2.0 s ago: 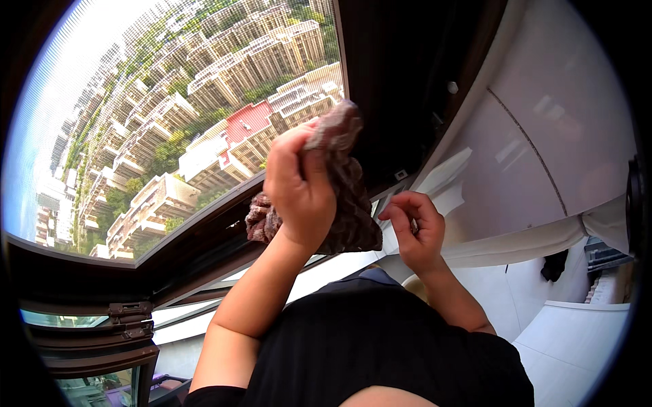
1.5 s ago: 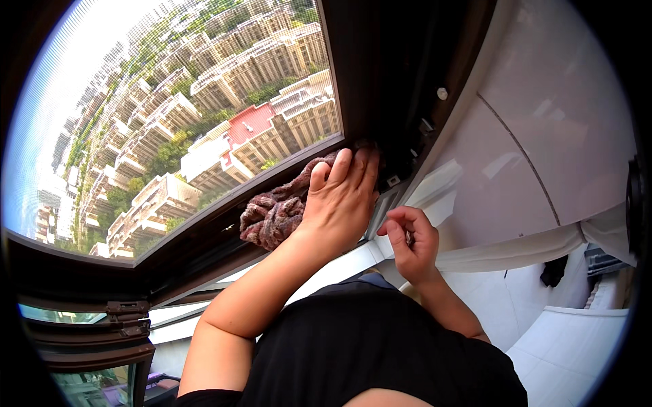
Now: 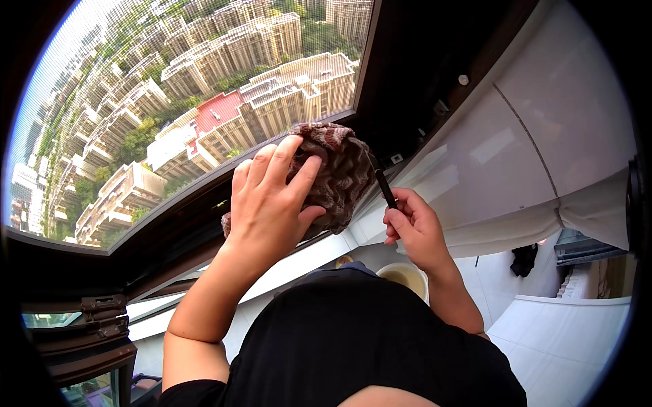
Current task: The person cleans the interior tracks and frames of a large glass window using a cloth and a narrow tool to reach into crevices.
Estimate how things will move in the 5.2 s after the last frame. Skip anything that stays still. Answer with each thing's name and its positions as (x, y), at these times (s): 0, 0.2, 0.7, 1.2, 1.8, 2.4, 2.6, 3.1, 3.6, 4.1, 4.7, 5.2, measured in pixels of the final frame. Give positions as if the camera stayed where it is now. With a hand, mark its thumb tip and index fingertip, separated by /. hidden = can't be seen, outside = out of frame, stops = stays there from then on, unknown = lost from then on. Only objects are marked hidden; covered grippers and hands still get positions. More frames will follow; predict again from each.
brown patterned cloth: (330, 179) (323, 182) (322, 179) (328, 177) (390, 167) (379, 161) (363, 162) (355, 167) (352, 166) (358, 164) (351, 171) (353, 174)
narrow black crevice tool: (384, 186) (373, 191) (382, 197) (360, 216) (411, 202) hidden hidden hidden hidden hidden hidden hidden
left hand: (312, 210)/(315, 163) (308, 214)/(300, 167) (307, 210)/(295, 168) (299, 204)/(303, 182) (371, 151)/(392, 133) (365, 184)/(368, 155) (344, 214)/(350, 169) (336, 223)/(345, 174) (339, 224)/(347, 175) (338, 221)/(346, 172) (334, 220)/(341, 170) (333, 219)/(342, 169)
right hand: (392, 211)/(383, 196) (382, 215)/(375, 200) (383, 220)/(374, 210) (364, 224)/(352, 207) (413, 176)/(404, 173) (425, 182)/(418, 155) (427, 166)/(421, 145) (425, 147)/(419, 142) (410, 155)/(410, 154) (419, 152)/(416, 149) (404, 161)/(401, 162) (403, 165)/(398, 163)

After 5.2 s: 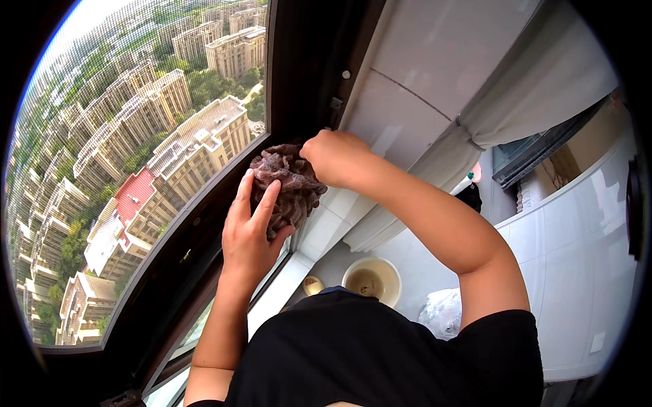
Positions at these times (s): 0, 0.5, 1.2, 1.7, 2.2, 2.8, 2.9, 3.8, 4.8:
left hand: (287, 231)/(279, 184) (290, 229)/(282, 183) (293, 230)/(283, 185) (289, 233)/(274, 200) (295, 233)/(277, 184) (292, 238)/(279, 197) (293, 237)/(281, 196) (290, 238)/(278, 185) (290, 237)/(278, 184)
right hand: (325, 164)/(321, 165) (328, 155)/(324, 157) (331, 153)/(327, 154) (320, 175)/(314, 172) (330, 166)/(324, 157) (342, 168)/(318, 155) (331, 180)/(310, 169) (325, 167)/(313, 159) (323, 162)/(321, 158)

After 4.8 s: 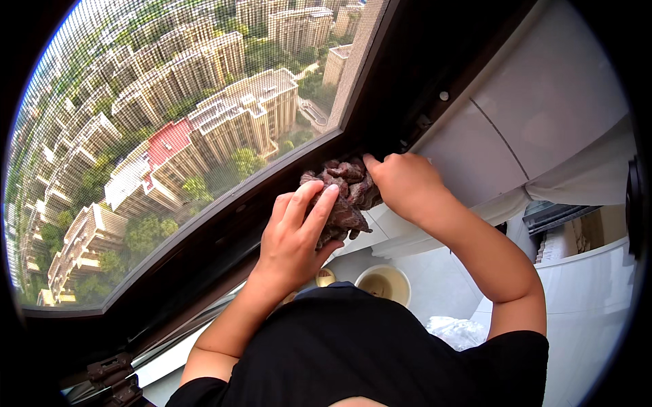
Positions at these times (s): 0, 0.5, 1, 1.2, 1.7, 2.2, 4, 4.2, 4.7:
brown patterned cloth: (345, 196) (343, 197) (347, 194) (345, 195) (347, 193) (344, 193) (355, 201) (377, 182) (381, 117)
narrow black crevice tool: hidden hidden hidden hidden hidden (380, 168) (422, 194) (433, 196) (437, 199)
left hand: (332, 244)/(338, 189) (331, 246)/(338, 193) (332, 243)/(336, 188) (331, 243)/(334, 190) (332, 242)/(336, 190) (334, 243)/(333, 189) (367, 192)/(344, 160) (368, 167)/(364, 131) (359, 111)/(371, 91)
right hand: (386, 173)/(383, 168) (392, 188)/(379, 174) (394, 170)/(390, 165) (387, 176)/(382, 174) (393, 172)/(388, 173) (409, 188)/(386, 171) (423, 212)/(422, 191) (432, 214)/(432, 193) (434, 218)/(432, 198)

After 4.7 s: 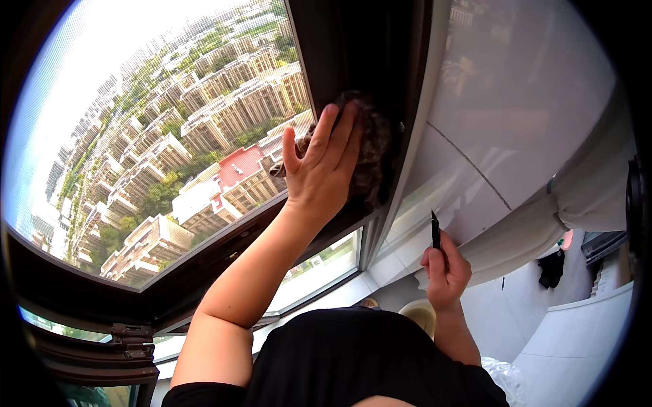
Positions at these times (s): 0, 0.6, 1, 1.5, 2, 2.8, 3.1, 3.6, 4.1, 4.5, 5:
brown patterned cloth: (365, 153) (318, 216) (281, 242) (274, 245) (307, 228) (301, 230) (304, 232) (304, 232) (305, 242) (311, 235) (313, 236)
narrow black crevice tool: (436, 232) (419, 240) (392, 216) (376, 183) (369, 193) hidden hidden hidden hidden (382, 196) (358, 199)
left hand: (343, 150)/(352, 129) (287, 224)/(286, 209) (271, 258)/(237, 235) (250, 264)/(226, 250) (305, 265)/(306, 231) (302, 258)/(291, 233) (304, 256)/(294, 237) (302, 259)/(290, 239) (313, 261)/(297, 228) (307, 258)/(297, 234) (299, 257)/(293, 244)
right hand: (432, 252)/(431, 231) (417, 261)/(415, 242) (382, 236)/(382, 210) (354, 199)/(362, 195) (367, 201)/(368, 182) (390, 201)/(382, 188) (375, 210)/(366, 201) (384, 204)/(376, 197) (344, 235)/(327, 220) (385, 213)/(381, 191) (335, 214)/(342, 213)

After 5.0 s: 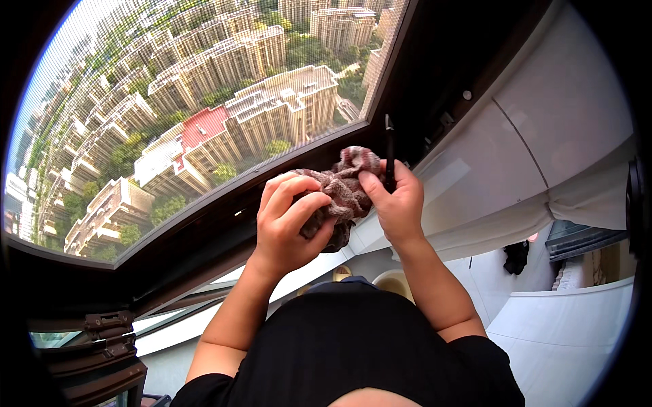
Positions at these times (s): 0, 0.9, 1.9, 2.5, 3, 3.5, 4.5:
narrow black crevice tool: (390, 158) (381, 145) (430, 157) hidden hidden (401, 133) hidden
left hand: (325, 216)/(327, 200) (341, 225)/(344, 191) (335, 215)/(337, 187) (334, 217)/(337, 190) (336, 219)/(338, 191) (337, 220)/(340, 191) (331, 215)/(338, 200)
right hand: (366, 171)/(369, 171) (369, 154)/(375, 149) (396, 160)/(402, 148) (414, 177)/(400, 152) (412, 167)/(406, 164) (419, 151)/(415, 154) (393, 175)/(377, 156)

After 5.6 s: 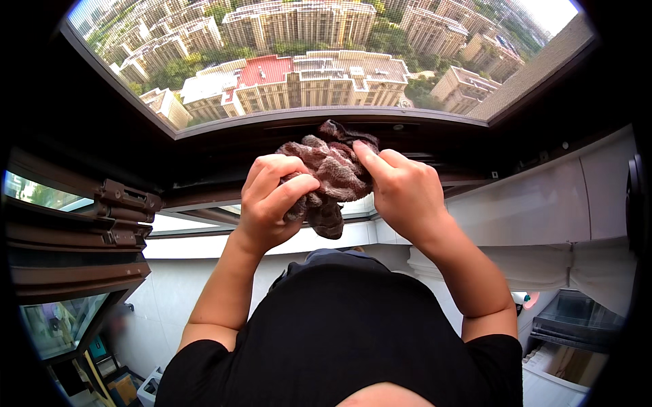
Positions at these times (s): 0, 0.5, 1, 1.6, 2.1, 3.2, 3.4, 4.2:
brown patterned cloth: (328, 173) (327, 176) (328, 176) (278, 178) (231, 171) (354, 158) (315, 169) (250, 225)
narrow black crevice tool: hidden hidden hidden (349, 152) (293, 143) (423, 119) (427, 124) (222, 155)
left hand: (299, 196)/(315, 182) (309, 198)/(313, 180) (310, 197)/(316, 182) (261, 195)/(252, 178) (240, 191)/(197, 160) (336, 175)/(327, 146) (282, 177)/(267, 152) (243, 236)/(230, 222)
right hand: (381, 174)/(363, 146) (380, 174)/(366, 142) (380, 171)/(367, 142) (362, 179)/(344, 153) (310, 163)/(291, 138) (420, 147)/(419, 117) (424, 148)/(421, 120) (252, 164)/(233, 153)

